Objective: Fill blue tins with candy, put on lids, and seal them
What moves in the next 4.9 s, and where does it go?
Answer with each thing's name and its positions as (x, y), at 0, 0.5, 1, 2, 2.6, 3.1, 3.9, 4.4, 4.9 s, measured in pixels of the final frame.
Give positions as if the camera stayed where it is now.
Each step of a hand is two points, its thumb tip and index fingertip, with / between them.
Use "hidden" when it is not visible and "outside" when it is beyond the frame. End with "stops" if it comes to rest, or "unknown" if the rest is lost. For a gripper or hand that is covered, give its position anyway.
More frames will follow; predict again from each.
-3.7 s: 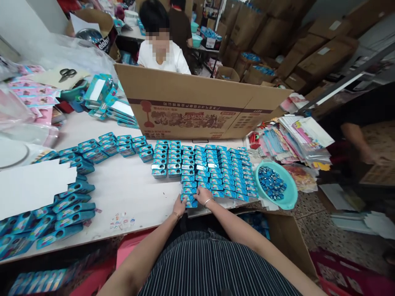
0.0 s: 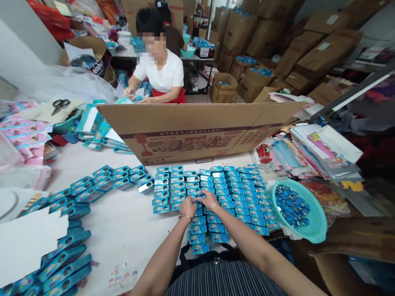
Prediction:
handful of round blue lids: (199, 197) (203, 193) (206, 190) hidden hidden hidden hidden hidden hidden
right hand: (196, 197)/(198, 195) (201, 168)/(202, 169) (201, 194)/(200, 195) (199, 191)/(198, 186) (200, 184)/(204, 185) (206, 186)/(206, 188) (198, 184)/(196, 180) (199, 177)/(196, 174) (197, 178)/(197, 173)

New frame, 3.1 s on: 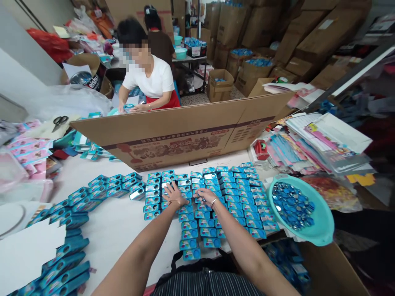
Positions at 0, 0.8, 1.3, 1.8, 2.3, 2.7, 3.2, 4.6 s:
left hand: (188, 202)/(173, 182) (188, 204)/(184, 189) (185, 189)/(171, 179) (185, 190)/(170, 175) (186, 190)/(171, 175) (187, 190)/(171, 176) (186, 190)/(170, 176) (183, 177)/(171, 166)
right hand: (196, 191)/(195, 193) (189, 189)/(187, 185) (190, 182)/(186, 179) (188, 183)/(189, 178) (188, 181)/(190, 181) (188, 180)/(189, 179) (188, 183)/(189, 181) (192, 171)/(193, 169)

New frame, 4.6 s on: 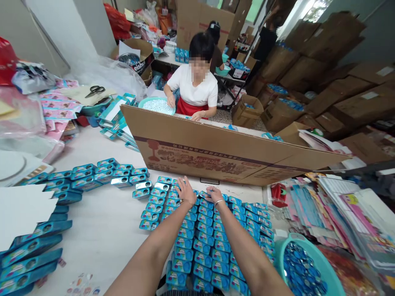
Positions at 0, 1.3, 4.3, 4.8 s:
handful of round blue lids: hidden hidden (312, 289) (212, 250)
left hand: (194, 193)/(185, 177) (184, 194)/(179, 179) (224, 233)/(226, 234) (202, 230)/(209, 231)
right hand: (205, 190)/(206, 189) (183, 184)/(184, 179) (322, 277)/(310, 277) (220, 237)/(217, 233)

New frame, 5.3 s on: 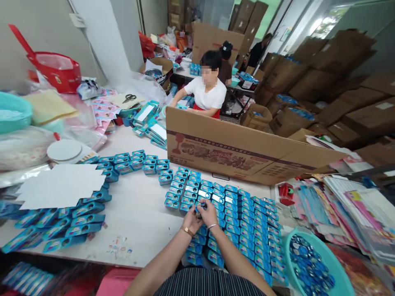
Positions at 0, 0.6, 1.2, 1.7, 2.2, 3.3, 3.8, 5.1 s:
handful of round blue lids: (202, 206) (203, 197) hidden hidden hidden hidden hidden hidden
left hand: (197, 203)/(201, 207) (193, 195)/(190, 198) (189, 187)/(189, 187) (193, 190)/(192, 182) (194, 189)/(192, 184) (184, 202)/(184, 201) (189, 201)/(183, 192) (190, 202)/(194, 205)
right hand: (198, 206)/(198, 204) (198, 190)/(198, 190) (201, 183)/(198, 181) (194, 185)/(197, 183) unknown

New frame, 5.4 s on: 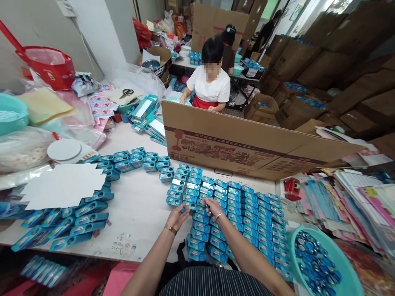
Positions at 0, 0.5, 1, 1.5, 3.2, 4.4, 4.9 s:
handful of round blue lids: (207, 209) (203, 211) (203, 208) (197, 213) hidden (194, 191) hidden
left hand: (183, 205)/(186, 205) (176, 202)/(169, 195) (176, 201)/(171, 195) (189, 205)/(197, 210) (178, 195)/(170, 189) (179, 190)/(179, 188) (179, 189)/(170, 184)
right hand: (203, 198)/(203, 201) (198, 200)/(198, 201) (198, 198)/(199, 200) (193, 212)/(190, 209) (194, 206)/(194, 204) (192, 186)/(191, 185) (185, 178)/(180, 177)

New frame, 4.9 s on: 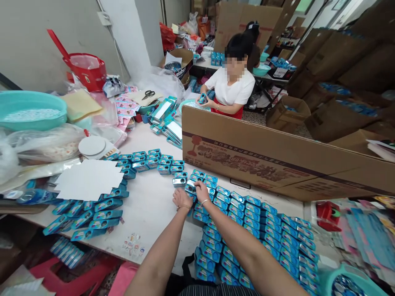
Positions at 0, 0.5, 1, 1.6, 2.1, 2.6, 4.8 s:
left hand: (192, 197)/(183, 190) (192, 196)/(186, 193) (191, 195)/(187, 194) (191, 196)/(186, 193) (192, 198)/(185, 193) (192, 198)/(185, 193) (272, 280)/(262, 266)
right hand: (199, 186)/(193, 184) (188, 187)/(187, 184) (194, 190)/(192, 189) (190, 191)/(188, 190) (193, 191)/(193, 189) (197, 195)/(198, 193) outside

